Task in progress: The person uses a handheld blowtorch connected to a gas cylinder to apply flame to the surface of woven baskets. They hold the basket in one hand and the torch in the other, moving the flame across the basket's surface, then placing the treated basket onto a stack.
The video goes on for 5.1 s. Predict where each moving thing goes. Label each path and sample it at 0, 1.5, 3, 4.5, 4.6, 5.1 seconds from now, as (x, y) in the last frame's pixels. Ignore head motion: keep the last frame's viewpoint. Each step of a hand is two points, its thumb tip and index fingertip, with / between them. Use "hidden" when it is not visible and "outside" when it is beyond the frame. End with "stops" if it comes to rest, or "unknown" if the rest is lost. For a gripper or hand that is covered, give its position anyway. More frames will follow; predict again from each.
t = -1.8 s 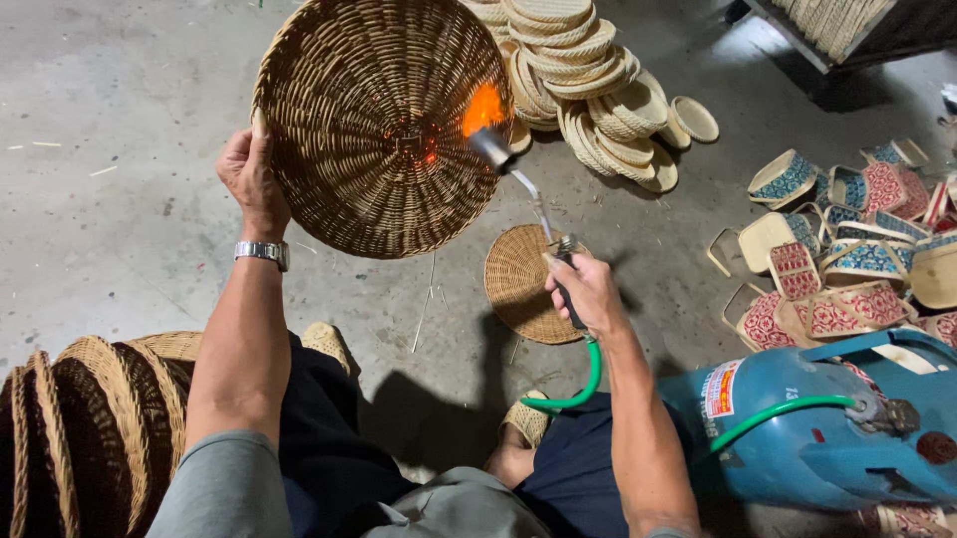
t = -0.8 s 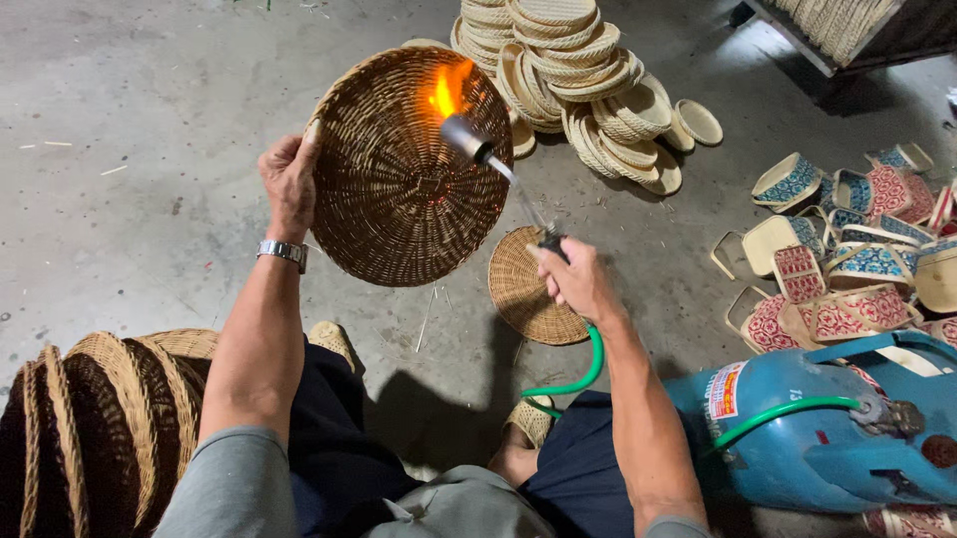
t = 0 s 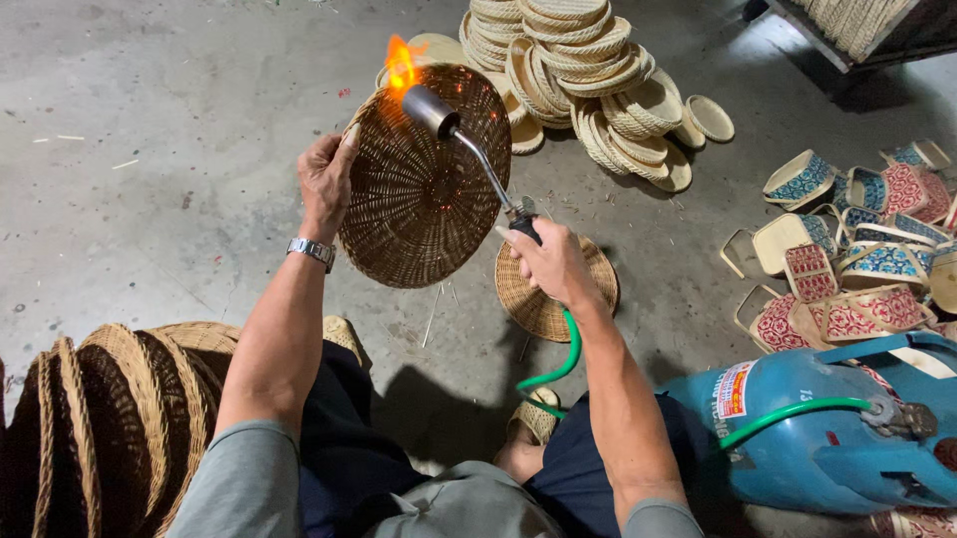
gas blowtorch with green hose: (504, 199) (638, 187) (640, 212) (523, 261) (513, 260) (533, 242)
round wicker lid with handle: (423, 175) (476, 136) (478, 217) (382, 91) stops
left hand: (353, 136)/(353, 151) (331, 149)/(345, 149) (405, 161)/(415, 181) (246, 119)/(271, 111) stops
right hand: (508, 233)/(515, 247) (604, 212)/(604, 214) (615, 246)/(621, 266) (523, 293)/(526, 320) (522, 291)/(527, 318) (535, 270)/(534, 291)

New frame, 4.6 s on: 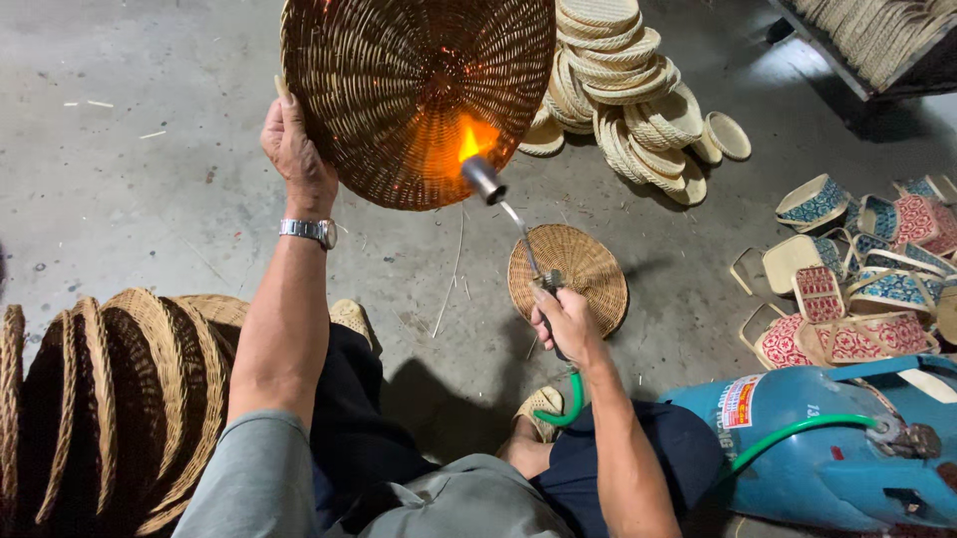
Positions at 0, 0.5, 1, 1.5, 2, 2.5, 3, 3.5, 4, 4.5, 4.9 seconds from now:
gas blowtorch with green hose: (531, 257) (551, 240) (581, 229) (519, 309) (559, 280) (572, 207) (606, 224) (592, 205) (589, 201) (563, 194) (541, 225)
round wicker lid with handle: (419, 81) (422, 82) (421, 81) (408, 81) (403, 83) (427, 101) (430, 109) (433, 141) (435, 163) (442, 178) (450, 166)
left hand: (282, 96)/(306, 92) (282, 97)/(307, 93) (279, 94)/(304, 91) (270, 94)/(294, 89) (266, 98)/(285, 91) (294, 101)/(315, 108) (302, 103)/(318, 106) (324, 103)/(343, 119) (348, 109)/(358, 122) (380, 122)/(382, 138) (379, 129)/(387, 136)
right hand: (538, 288)/(539, 315) (552, 268)/(548, 289) (584, 254)/(576, 266) (531, 333)/(529, 352) (566, 300)/(560, 314) (585, 239)/(578, 256) (602, 247)/(600, 268) (594, 236)/(592, 260) (593, 224)/(592, 247) (568, 221)/(567, 241) (547, 252)/(551, 276)

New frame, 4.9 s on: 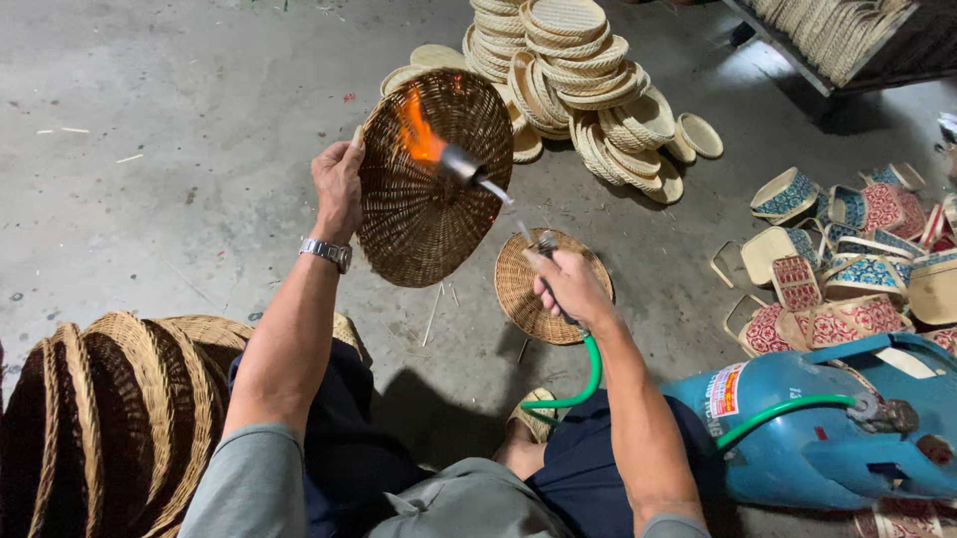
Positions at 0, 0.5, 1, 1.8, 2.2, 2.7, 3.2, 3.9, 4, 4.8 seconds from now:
gas blowtorch with green hose: (523, 229) (530, 276) (584, 265) (516, 267) (494, 240) (505, 254) (503, 268) (504, 257) (484, 266) (498, 280)
round wicker lid with handle: (432, 176) (409, 171) (403, 281) (426, 212) (456, 186) (439, 131) (389, 98) (394, 92) (390, 86) (351, 75)
left hand: (359, 143)/(368, 149) (340, 139)/(347, 147) (417, 263)/(407, 229) (363, 172)/(357, 179) (368, 159)/(376, 176) (335, 149)/(348, 158) (277, 138)/(297, 144) (275, 137)/(296, 140) (272, 135)/(295, 139) (233, 138)/(260, 138)
right hand: (531, 254)/(537, 278) (532, 297)/(542, 322) (585, 294)/(583, 312) (530, 293)/(533, 319) (503, 264)/(510, 290) (511, 287)/(516, 316) (509, 295)/(517, 323) (505, 286)/(508, 314) (494, 294)/(498, 323) (511, 310)/(513, 332)

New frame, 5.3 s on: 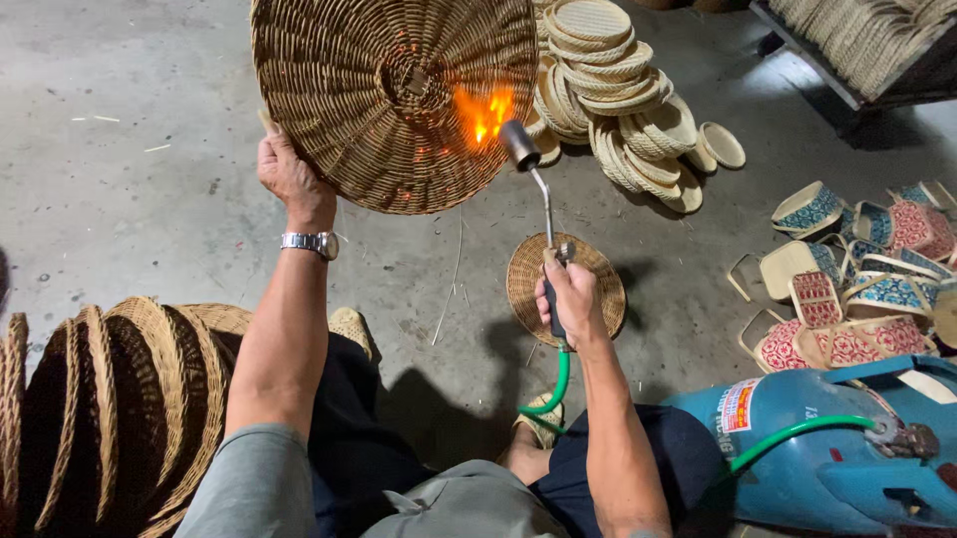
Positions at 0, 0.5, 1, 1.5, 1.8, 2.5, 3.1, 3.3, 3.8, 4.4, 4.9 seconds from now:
gas blowtorch with green hose: (549, 232) (550, 234) (558, 246) (534, 238) (572, 234) (559, 216) (542, 209) (511, 215) (515, 215) (509, 254) (475, 221)
round wicker lid with handle: (396, 81) (400, 94) (401, 99) (412, 114) (408, 125) (419, 158) (433, 174) (448, 178) (452, 144) (382, 82) (397, 83)
left hand: (269, 130)/(293, 134) (264, 127)/(287, 137) (263, 122)/(285, 136) (274, 115)/(296, 135) (280, 112)/(297, 133) (311, 117)/(316, 142) (347, 126)/(351, 147) (363, 141)/(365, 158) (367, 145)/(371, 156) (285, 127)/(298, 133) (293, 126)/(305, 134)
right hand: (548, 262)/(543, 283) (554, 261)/(549, 281) (545, 291)/(548, 296) (539, 279)/(549, 295) (569, 270)/(576, 285) (557, 258)/(562, 270) (540, 248)/(548, 264) (520, 256)/(527, 268) (511, 262)/(519, 275) (515, 297)/(522, 310) (483, 261)/(492, 275)

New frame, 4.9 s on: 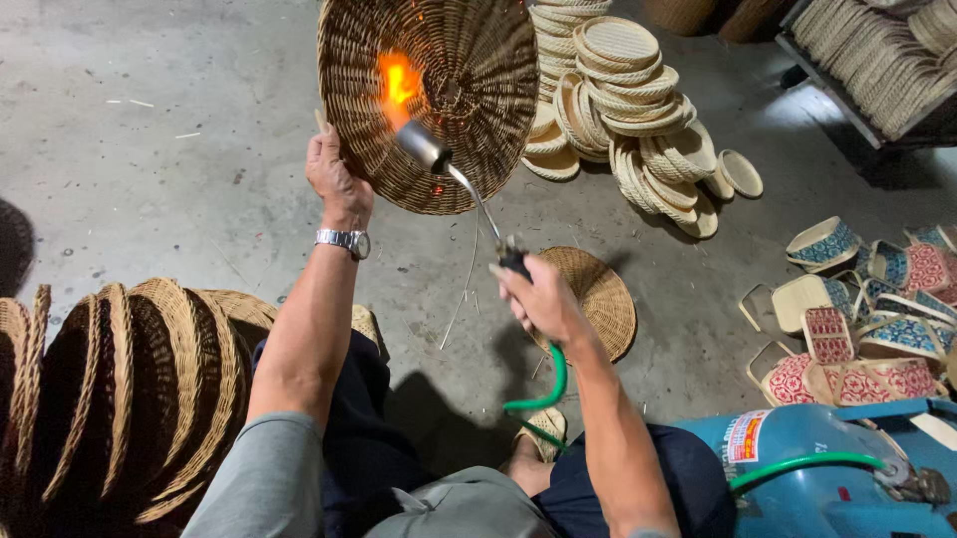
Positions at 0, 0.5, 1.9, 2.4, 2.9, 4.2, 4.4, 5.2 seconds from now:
gas blowtorch with green hose: (495, 230) (537, 284) hidden hidden hidden (724, 328) (726, 341) (754, 397)
round wicker lid with handle: (429, 90) (399, 78) (134, 179) outside outside hidden hidden hidden
left hand: (324, 124)/(335, 133) (293, 121)/(308, 125) outside outside outside/(42, 518) (494, 300)/(490, 267) (513, 318)/(503, 297) (510, 332)/(498, 340)
right hand: (500, 270)/(508, 284) (538, 324)/(539, 332) unknown

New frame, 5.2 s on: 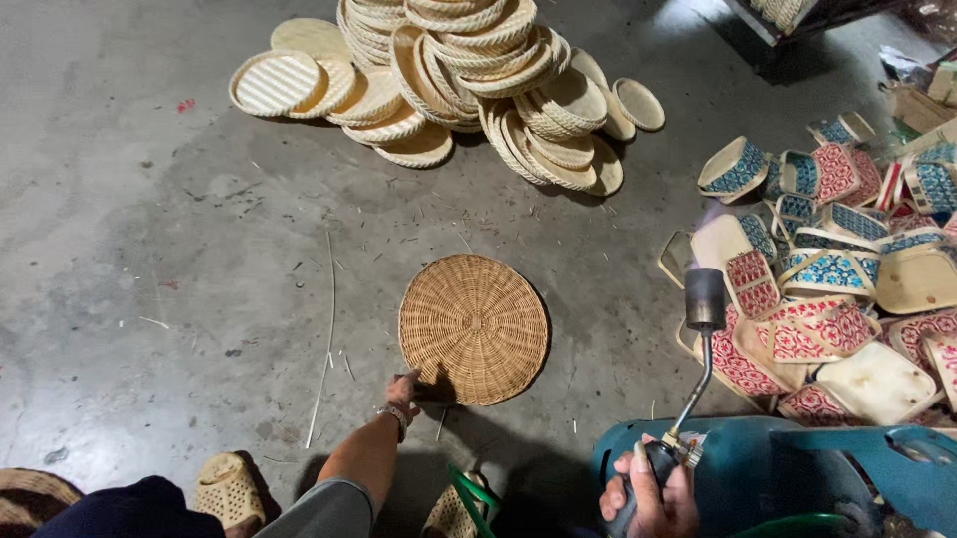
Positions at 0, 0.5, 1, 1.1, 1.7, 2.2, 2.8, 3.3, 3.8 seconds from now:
gas blowtorch with green hose: (688, 407) (682, 416) (684, 414) (682, 411) (649, 381) (624, 357) (596, 350) (647, 344) (893, 301)
round brown wicker lid: (473, 329) (475, 325) (481, 321) (481, 318) (367, 419) (373, 419) (295, 285) (188, 282) (181, 268)
left hand: (419, 361)/(411, 369) (442, 352)/(432, 356) (445, 347)/(438, 354) (443, 341)/(439, 345) (322, 434)/(312, 437) (339, 385)/(341, 378) (238, 246)/(226, 254) (121, 250)/(128, 242) (98, 253)/(136, 231)
right hand: (639, 463)/(650, 440) (636, 474)/(650, 447) (634, 478)/(649, 450) (634, 477)/(650, 449) (608, 429)/(617, 417) (587, 399)/(589, 403) (569, 385)/(564, 395) (625, 361)/(608, 376) (843, 282)/(830, 303)

